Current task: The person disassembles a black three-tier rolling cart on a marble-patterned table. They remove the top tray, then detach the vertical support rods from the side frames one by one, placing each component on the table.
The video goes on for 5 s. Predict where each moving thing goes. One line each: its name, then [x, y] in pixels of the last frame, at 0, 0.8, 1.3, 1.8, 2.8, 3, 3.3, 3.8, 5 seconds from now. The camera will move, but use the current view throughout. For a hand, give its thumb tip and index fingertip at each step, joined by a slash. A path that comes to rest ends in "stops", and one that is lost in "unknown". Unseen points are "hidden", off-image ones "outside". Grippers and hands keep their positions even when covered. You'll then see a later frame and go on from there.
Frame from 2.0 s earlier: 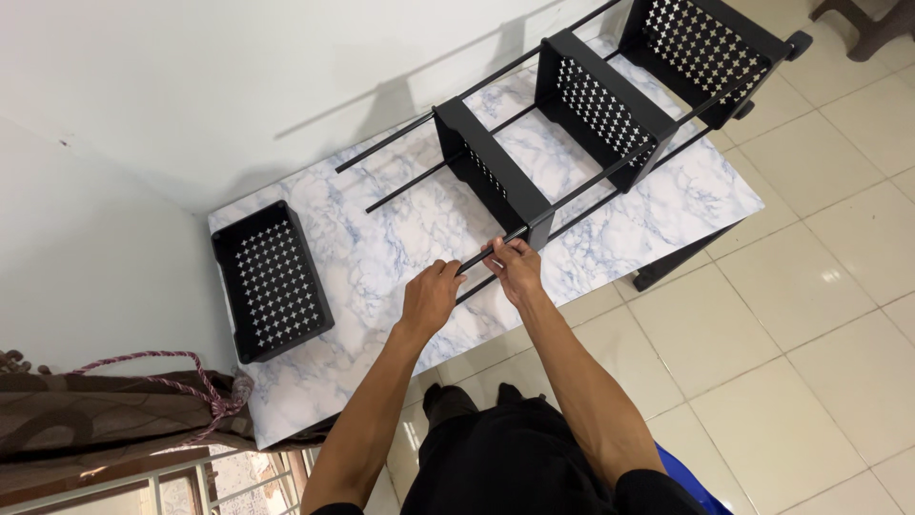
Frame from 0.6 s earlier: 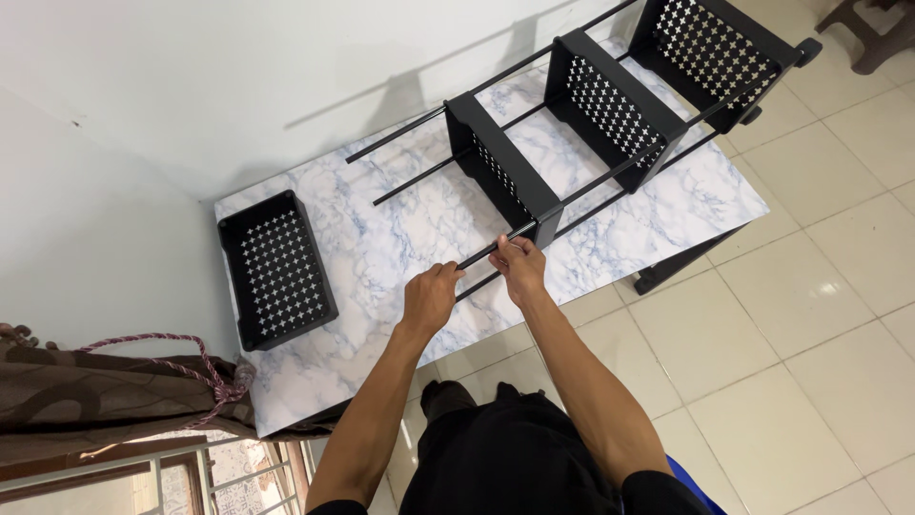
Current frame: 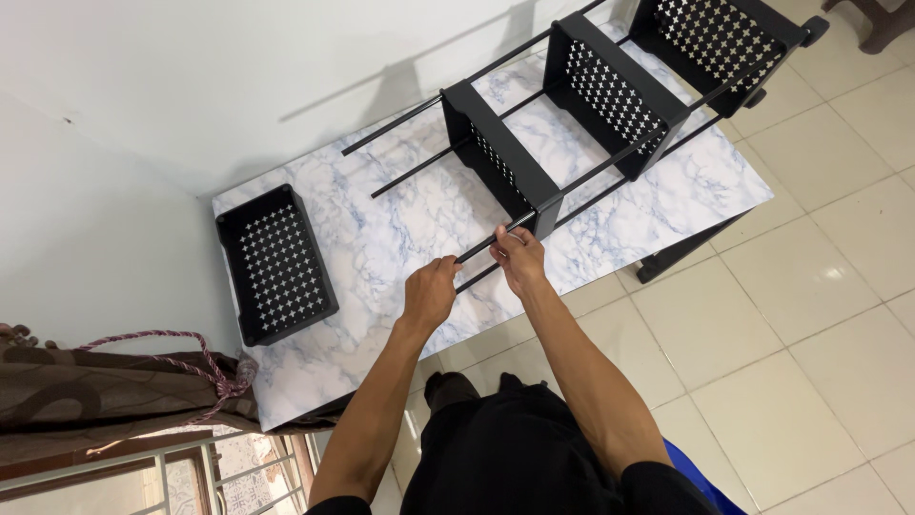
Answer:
right hand: [500, 227]/[504, 228] [502, 229]/[501, 230] [502, 232]/[500, 231] [503, 232]/[500, 226] [493, 251]/[485, 240] stops

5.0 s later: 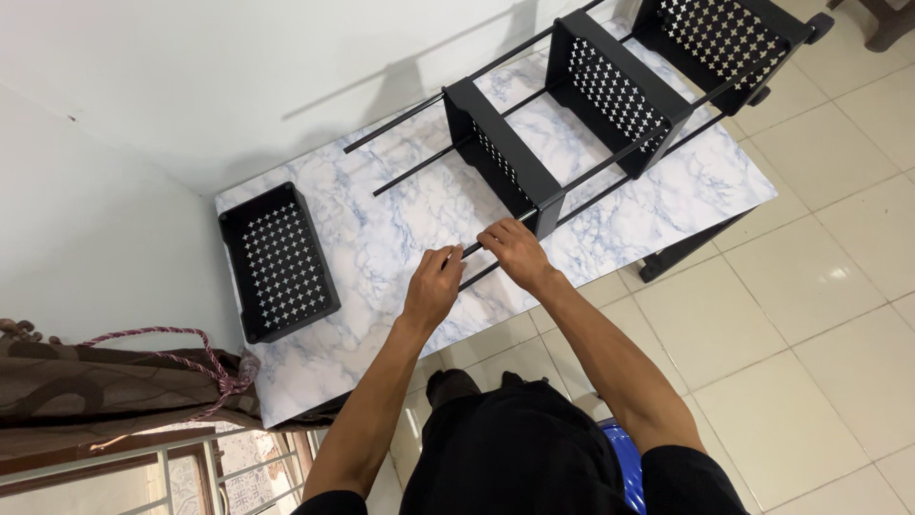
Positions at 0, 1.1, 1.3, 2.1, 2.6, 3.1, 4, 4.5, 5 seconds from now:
left hand: [461, 268]/[459, 248] [458, 267]/[460, 250] [457, 267]/[459, 249] [461, 268]/[459, 250] [459, 266]/[458, 252] [459, 265]/[457, 253] [435, 273]/[439, 264] [435, 270]/[441, 268] [437, 274]/[444, 277]
right hand: [495, 249]/[482, 239] [500, 247]/[481, 233] [499, 250]/[481, 238] [497, 248]/[485, 239] [491, 247]/[510, 231] [505, 229]/[502, 233] [504, 230]/[502, 230] [500, 236]/[497, 230] [496, 243]/[495, 236]

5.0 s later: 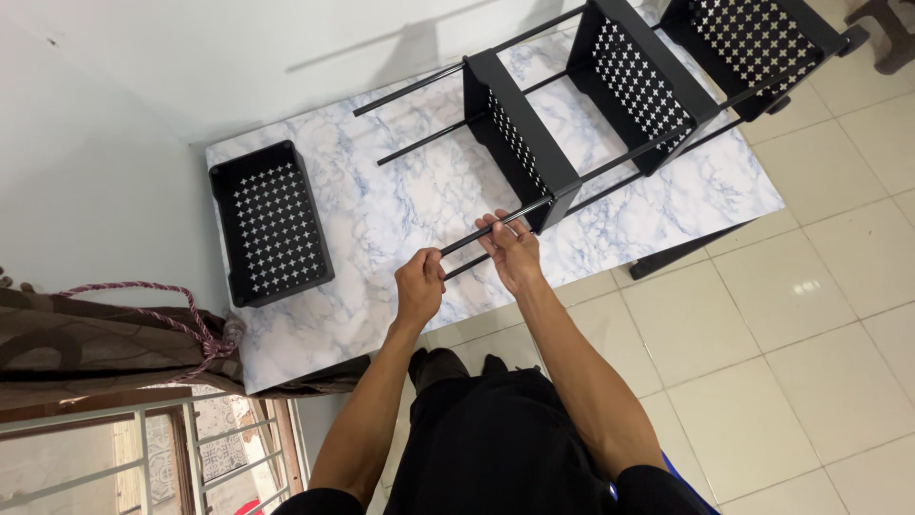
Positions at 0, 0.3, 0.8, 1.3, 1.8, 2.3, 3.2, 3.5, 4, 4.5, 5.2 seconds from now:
black support rod: [493, 226] [495, 229] [498, 232] [517, 243] [531, 223] [534, 218] [535, 219] [538, 217] [533, 219] [524, 223] [494, 247]
left hand: [437, 251]/[444, 255] [444, 254]/[442, 251] [445, 259]/[446, 262] [475, 236]/[473, 241] [564, 203]/[558, 202] [565, 201]/[562, 203] [562, 202]/[561, 206] [566, 198]/[566, 194] [562, 198]/[562, 202] [551, 200]/[554, 205] [500, 250]/[498, 239]
right hand: [499, 224]/[498, 216] [498, 223]/[498, 223] [497, 230]/[496, 227] [521, 236]/[520, 231] [508, 241]/[500, 234] [507, 232]/[503, 238] [516, 236]/[505, 232] [516, 235]/[510, 237] [514, 236]/[511, 236] [520, 242]/[518, 242] [538, 221]/[525, 214]

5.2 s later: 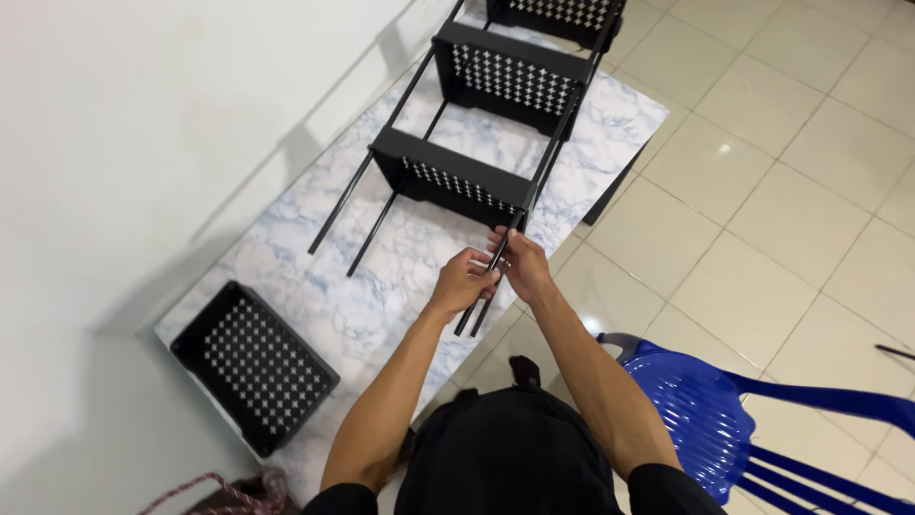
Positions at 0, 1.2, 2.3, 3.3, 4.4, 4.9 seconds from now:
black support rod: [489, 272] [408, 316] [248, 394] [226, 379] [244, 380] [244, 380]
left hand: [497, 273]/[490, 264] [384, 406]/[393, 390] [229, 483]/[219, 475] [215, 454]/[213, 452] [243, 377]/[241, 380] [315, 252]/[288, 236]
right hand: [514, 230]/[499, 230] [398, 317]/[388, 312] [237, 444]/[231, 433] [190, 414]/[215, 423] [275, 332]/[281, 338] [414, 233]/[413, 235]

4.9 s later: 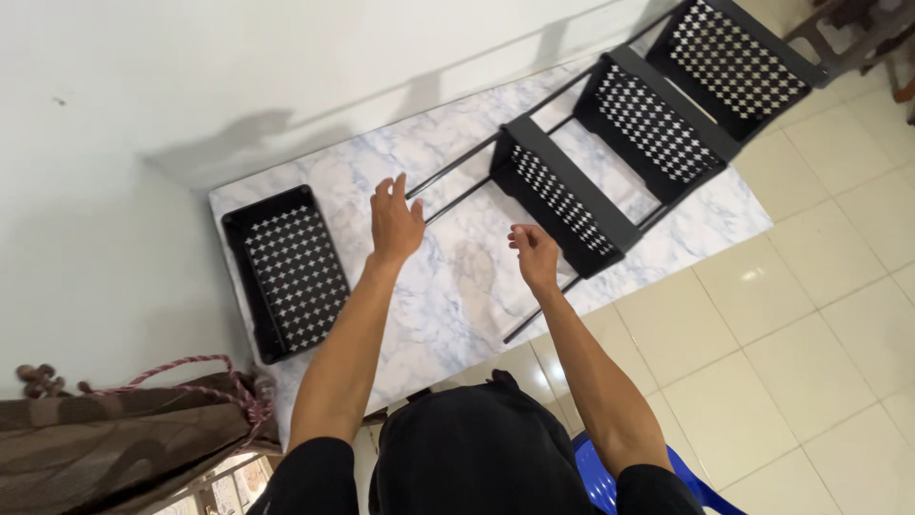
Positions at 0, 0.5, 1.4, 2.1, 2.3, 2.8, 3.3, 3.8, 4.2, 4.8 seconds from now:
black three-tier rolling cart: [655, 124] [653, 113] [657, 112] [683, 124] [687, 123] [680, 130] [676, 116] [685, 111] stops
black support rod: [452, 166] [453, 158] [468, 179] [492, 194] [496, 198] stops
left hand: [420, 203]/[402, 177] [450, 201]/[437, 176] [475, 225]/[459, 199] [490, 227]/[481, 209] [490, 227]/[484, 216] [483, 223]/[478, 227] [480, 217]/[479, 222] [484, 218]/[478, 227] [486, 213]/[482, 219] [477, 212]/[479, 229]
right hand: [518, 229]/[512, 230] [610, 243]/[614, 249] [625, 255]/[653, 246] [560, 248]/[560, 250] [528, 222]/[515, 224] [505, 197]/[497, 193] [501, 193]/[498, 197] [499, 189]/[497, 194] stops

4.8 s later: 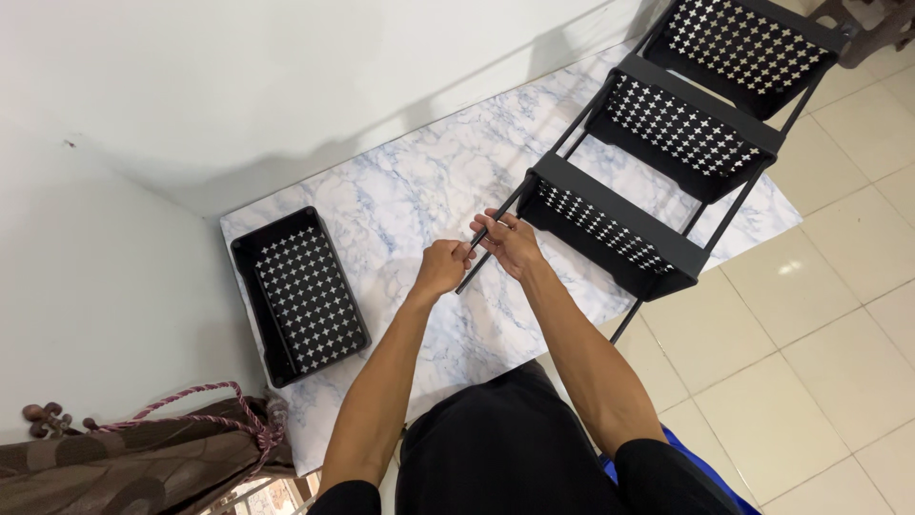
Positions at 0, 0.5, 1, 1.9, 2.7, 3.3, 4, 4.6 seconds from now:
left hand: [466, 243]/[470, 260] [472, 247]/[469, 258] [472, 250]/[468, 256] [469, 243]/[467, 254] [472, 256]/[469, 247] [478, 254]/[476, 233] stops
right hand: [491, 220]/[488, 214] [488, 217]/[489, 219] [488, 215]/[486, 220] [492, 214]/[503, 211] [500, 227]/[487, 219] [500, 229]/[490, 223] [501, 224]/[487, 218] [511, 204]/[502, 198]

